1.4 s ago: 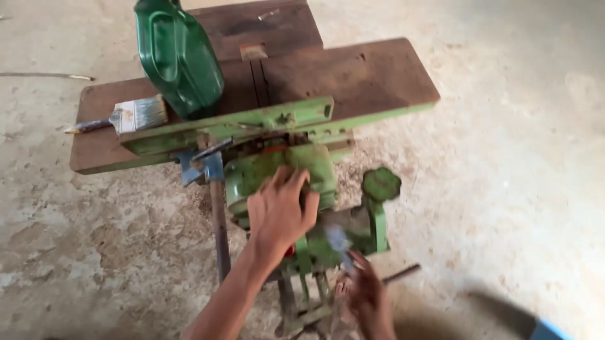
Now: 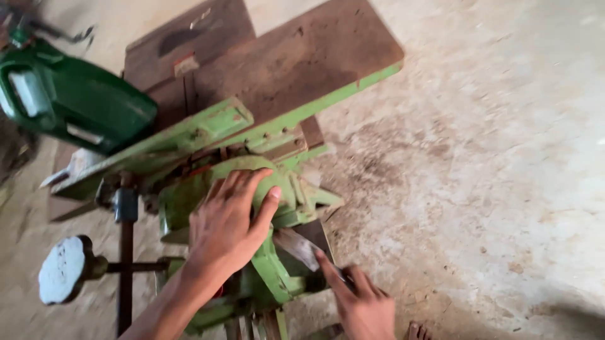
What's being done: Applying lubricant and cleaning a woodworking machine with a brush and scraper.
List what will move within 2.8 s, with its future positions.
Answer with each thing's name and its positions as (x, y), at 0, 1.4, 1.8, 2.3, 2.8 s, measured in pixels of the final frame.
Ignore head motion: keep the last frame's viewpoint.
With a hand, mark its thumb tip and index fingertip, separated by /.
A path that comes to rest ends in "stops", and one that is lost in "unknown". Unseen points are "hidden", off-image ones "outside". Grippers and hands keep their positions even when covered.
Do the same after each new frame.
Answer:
small paintbrush with dark handle: (314, 258) (316, 246) (319, 266) (289, 282) (319, 326)
green lobed clamp knob: hidden (260, 224) (246, 235) (225, 229) (242, 246)
left hand: (277, 192)/(263, 165) (255, 233)/(267, 204) (253, 231)/(261, 218) (248, 215)/(240, 211) (254, 232)/(250, 230)
right hand: (347, 284)/(322, 253) (342, 265)/(319, 239) (354, 293)/(333, 266) (338, 321)/(293, 285) outside/(330, 330)

